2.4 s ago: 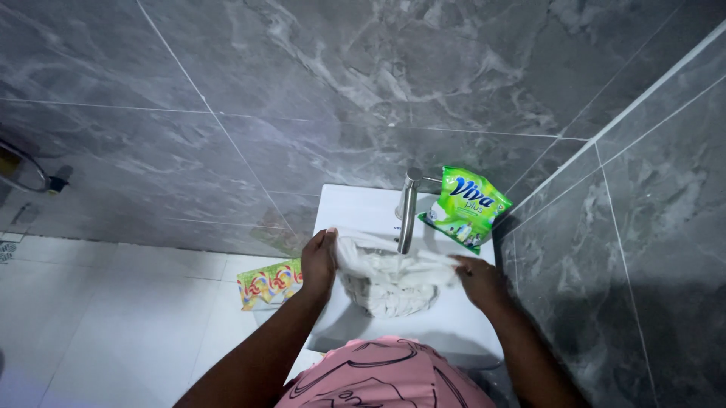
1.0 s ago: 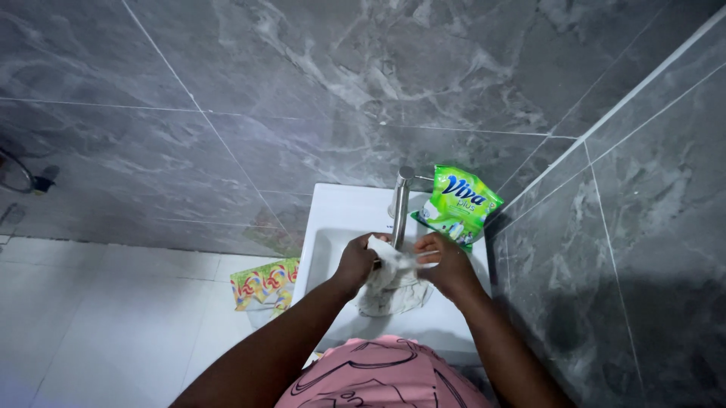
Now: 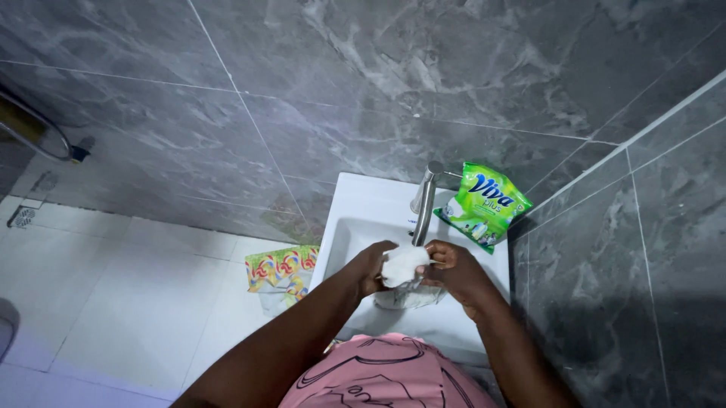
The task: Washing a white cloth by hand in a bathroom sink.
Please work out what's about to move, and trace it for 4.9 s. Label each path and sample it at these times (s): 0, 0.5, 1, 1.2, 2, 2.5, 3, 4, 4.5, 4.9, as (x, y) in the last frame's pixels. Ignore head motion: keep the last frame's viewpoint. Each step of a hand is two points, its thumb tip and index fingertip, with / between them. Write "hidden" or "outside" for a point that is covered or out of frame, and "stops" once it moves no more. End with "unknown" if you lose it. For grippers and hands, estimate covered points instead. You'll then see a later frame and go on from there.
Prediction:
white cloth: (404, 265) (423, 275) (415, 290) (415, 289) (410, 285) (400, 282) (380, 232) (371, 198) stops
left hand: (391, 242)/(406, 257) (406, 267)/(418, 265) (437, 295)/(433, 300) (435, 298)/(431, 309) (408, 323)/(415, 321) (402, 308)/(393, 308) (390, 252)/(356, 237) (363, 224)/(338, 193) (393, 264)/(388, 244) (417, 269)/(404, 259)
right hand: (418, 270)/(419, 258) (442, 253)/(424, 251) (410, 263)/(405, 263) (402, 271)/(405, 262) (397, 250)/(388, 260) (390, 249)/(386, 265) (380, 199)/(386, 212) (403, 257)/(397, 242) (414, 249)/(417, 247) (436, 247)/(435, 240)

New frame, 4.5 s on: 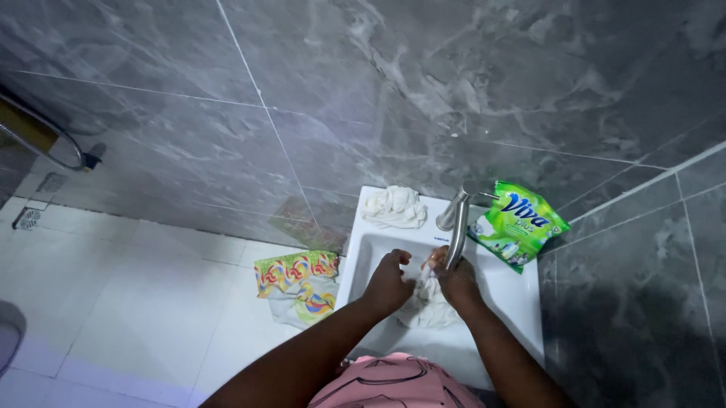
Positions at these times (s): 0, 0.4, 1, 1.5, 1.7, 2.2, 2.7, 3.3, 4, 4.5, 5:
small white cloth: (429, 272) (429, 274) (413, 257) (419, 252) (413, 255) (419, 268) (431, 280) (421, 269) (432, 284) stops
left hand: (410, 278)/(406, 258) (436, 286)/(423, 274) (416, 244)/(414, 254) (405, 231)/(406, 240) (390, 237)/(389, 251) (373, 245)/(362, 251) (422, 265)/(414, 274) (406, 256)/(403, 265) (410, 260)/(416, 275) (411, 278)/(413, 277) (404, 278)/(409, 272)
right hand: (431, 263)/(434, 261) (456, 264)/(455, 256) (419, 285)/(422, 276) (419, 279)/(417, 273) (440, 270)/(447, 261) (466, 286)/(469, 286) (445, 286)/(444, 268) (423, 270)/(431, 259) (455, 274)/(447, 262) (467, 278)/(460, 266) (466, 273)/(457, 267)

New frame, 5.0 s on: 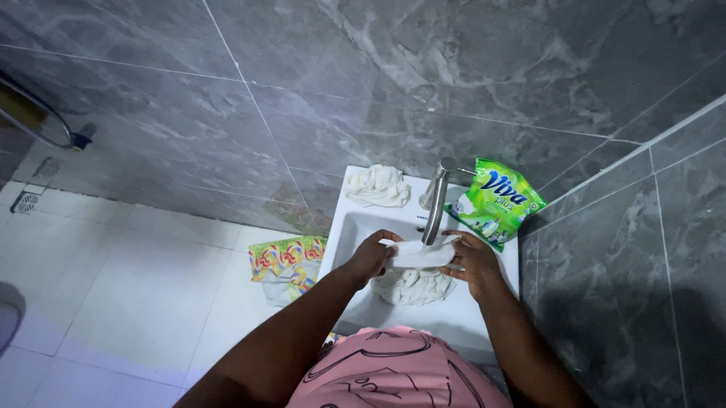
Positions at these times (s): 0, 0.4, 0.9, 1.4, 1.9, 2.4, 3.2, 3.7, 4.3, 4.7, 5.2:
small white cloth: (421, 254) (420, 256) (424, 256) (435, 244) (448, 245) (435, 246) (421, 254) (395, 264) (418, 264) (412, 244) (401, 252)
left hand: (394, 248)/(398, 242) (382, 254)/(392, 256) (413, 248)/(410, 250) (417, 234)/(408, 247) (414, 238)/(409, 243) (407, 235)/(400, 247) (406, 235)/(408, 241) (398, 235)/(408, 247) (404, 232)/(414, 252) (392, 235)/(376, 220) (376, 235)/(382, 244)
right hand: (454, 241)/(445, 236) (451, 238)/(443, 242) (441, 242)/(434, 242) (465, 229)/(459, 226) (491, 235)/(488, 230) (465, 249)/(469, 241) (438, 243)/(435, 244) (379, 258)/(383, 261) (429, 244)/(438, 261) (429, 249)/(451, 248) (422, 241)/(427, 242)

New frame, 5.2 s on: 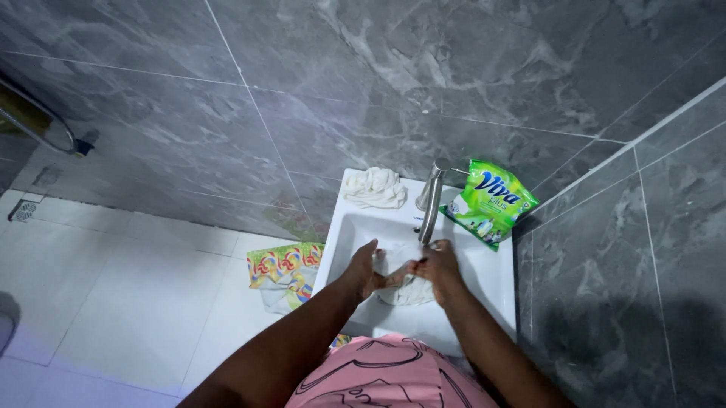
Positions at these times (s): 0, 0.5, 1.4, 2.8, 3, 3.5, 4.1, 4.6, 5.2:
small white cloth: (402, 256) (401, 272) (394, 260) (394, 263) (394, 267) (411, 283) (411, 265) (387, 265) (416, 269)
left hand: (376, 240)/(383, 248) (397, 252)/(410, 266) (375, 246)/(381, 254) (375, 247)/(386, 255) (378, 244)/(392, 253) (414, 259)/(424, 266) (393, 240)/(410, 254) (383, 243)/(392, 250) (407, 252)/(412, 273)
right hand: (422, 246)/(428, 246) (387, 253)/(393, 268) (403, 241)/(409, 245) (413, 239)/(418, 231) (389, 251)/(400, 250) (413, 260)/(412, 261) (420, 234)/(424, 247) (369, 258)/(377, 260) (420, 243)/(430, 269)

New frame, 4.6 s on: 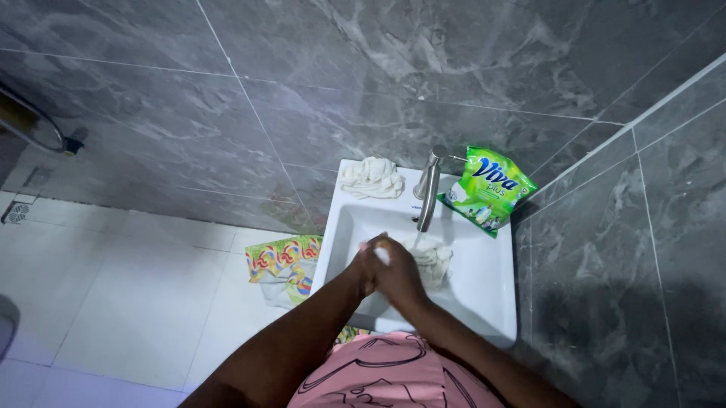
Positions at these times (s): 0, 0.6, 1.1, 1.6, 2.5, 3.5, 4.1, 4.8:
small white cloth: (381, 255) (410, 258) (401, 250) (410, 254) (417, 269) (401, 250) (413, 273) (427, 254)
left hand: (377, 234)/(386, 240) (401, 241)/(407, 262) (394, 227)/(408, 248) (402, 238)/(413, 245) (409, 247)/(414, 264) (383, 239)/(385, 250) (409, 243)/(424, 251) (380, 250)/(380, 249)
right hand: (363, 248)/(371, 251) (413, 232)/(424, 258) (395, 254)/(401, 247) (427, 236)/(421, 245) (429, 244)/(434, 257) (418, 234)/(414, 238) (413, 242)/(417, 245) (480, 240)/(480, 246)

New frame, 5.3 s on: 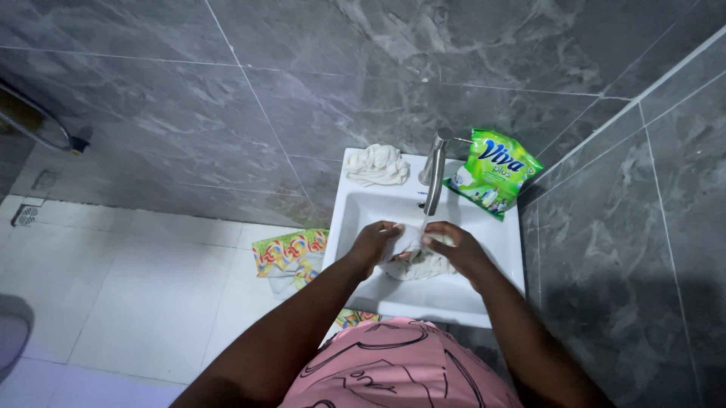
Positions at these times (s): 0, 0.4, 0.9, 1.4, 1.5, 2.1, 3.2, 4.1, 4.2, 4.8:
small white cloth: (407, 239) (411, 231) (409, 248) (419, 245) (404, 239) (396, 241) (400, 232) (422, 256) (421, 258) (396, 244)
left hand: (399, 228)/(403, 234) (389, 214)/(392, 222) (405, 225)/(422, 233) (402, 223)/(413, 235) (385, 216)/(400, 226) (384, 212)/(401, 224) (373, 218)/(387, 225) (411, 234)/(427, 248) (405, 230)/(420, 243) (372, 227)/(386, 235)
right hand: (427, 241)/(430, 229) (432, 231)/(435, 240) (394, 234)/(397, 234) (429, 225)/(438, 239) (418, 234)/(426, 231) (374, 241)/(384, 236) (416, 220)/(421, 216) (428, 229)/(434, 243) (428, 223)/(436, 241) (404, 226)/(403, 231)

